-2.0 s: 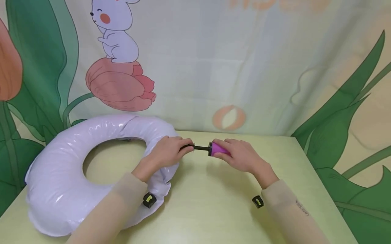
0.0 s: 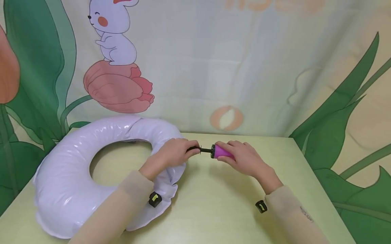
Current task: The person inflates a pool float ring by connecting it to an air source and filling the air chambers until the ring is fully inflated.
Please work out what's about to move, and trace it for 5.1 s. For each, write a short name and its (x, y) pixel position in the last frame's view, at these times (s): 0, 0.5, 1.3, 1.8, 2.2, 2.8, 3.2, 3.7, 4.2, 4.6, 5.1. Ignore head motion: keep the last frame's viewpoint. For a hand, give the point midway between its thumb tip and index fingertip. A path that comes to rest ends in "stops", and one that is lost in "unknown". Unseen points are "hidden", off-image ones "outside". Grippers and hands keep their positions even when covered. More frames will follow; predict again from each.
white inflatable pool ring: (108, 178) (112, 177) (107, 178) (108, 178) (105, 178) (107, 175) (111, 174) (110, 174) (114, 174) (115, 174) (117, 174)
left hand: (193, 148) (195, 149) (191, 149) (194, 148) (190, 142) (162, 148) (161, 148) (163, 148) (166, 150) stops
right hand: (211, 148) (206, 148) (208, 149) (203, 147) (213, 149) (214, 151) (216, 148) (216, 147) (208, 150) stops

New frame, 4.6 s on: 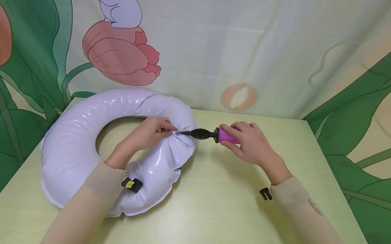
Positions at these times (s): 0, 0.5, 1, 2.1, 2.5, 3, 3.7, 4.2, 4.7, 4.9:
left hand: (172, 131) (174, 131) (176, 131) (177, 130) (182, 132) (185, 128) (181, 129) (175, 129) (178, 130) (179, 128)

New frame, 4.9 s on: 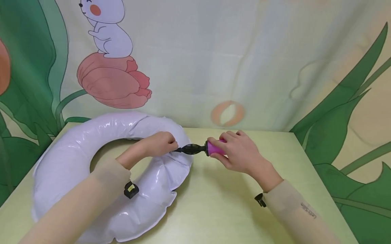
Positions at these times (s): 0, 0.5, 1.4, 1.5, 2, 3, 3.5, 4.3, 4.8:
white inflatable pool ring: (112, 178) (112, 177) (110, 178) (111, 178) (109, 178) (108, 177) (98, 179) (107, 177) (105, 176)
left hand: (170, 145) (170, 142) (176, 141) (176, 140) (186, 150) (189, 147) (181, 146) stops

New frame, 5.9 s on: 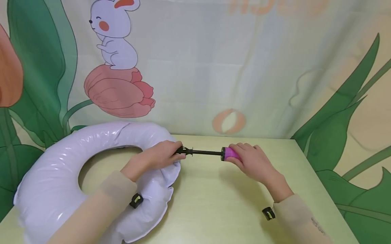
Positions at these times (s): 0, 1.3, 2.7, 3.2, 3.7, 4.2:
white inflatable pool ring: (98, 184) (100, 185) (107, 184) (108, 185) (106, 185) (105, 186)
pink and black hand pump: (216, 153) (212, 153) (206, 155) (206, 155) (210, 155) (211, 156)
left hand: (182, 152) (183, 151) (192, 152) (192, 154) (190, 152) (189, 153)
right hand: (216, 150) (212, 152) (206, 153) (206, 154) (210, 151) (211, 152)

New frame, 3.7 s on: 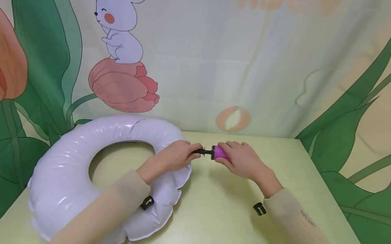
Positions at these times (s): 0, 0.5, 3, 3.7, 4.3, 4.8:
pink and black hand pump: (213, 152) (215, 154) (226, 163) (224, 163) (226, 164) (218, 165)
left hand: (194, 149) (192, 150) (199, 158) stops
right hand: (213, 149) (215, 150) (224, 160) (223, 160) (225, 163) (217, 165)

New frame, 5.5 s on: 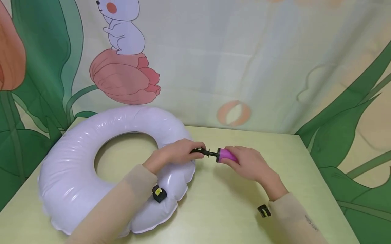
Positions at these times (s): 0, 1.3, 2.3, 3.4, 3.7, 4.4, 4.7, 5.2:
white inflatable pool ring: (117, 171) (121, 173) (109, 171) (117, 169) (122, 169) (124, 167) (113, 168) (128, 166)
pink and black hand pump: (218, 155) (215, 150) (225, 147) (220, 147) (221, 142) (216, 138) (223, 141) (226, 139)
left hand: (199, 152) (200, 148) (191, 142) (197, 144) (199, 141) (202, 139) (194, 140) (203, 138)
right hand: (216, 155) (212, 148) (226, 147) (219, 146) (220, 140) (214, 138) (223, 141) (223, 136)

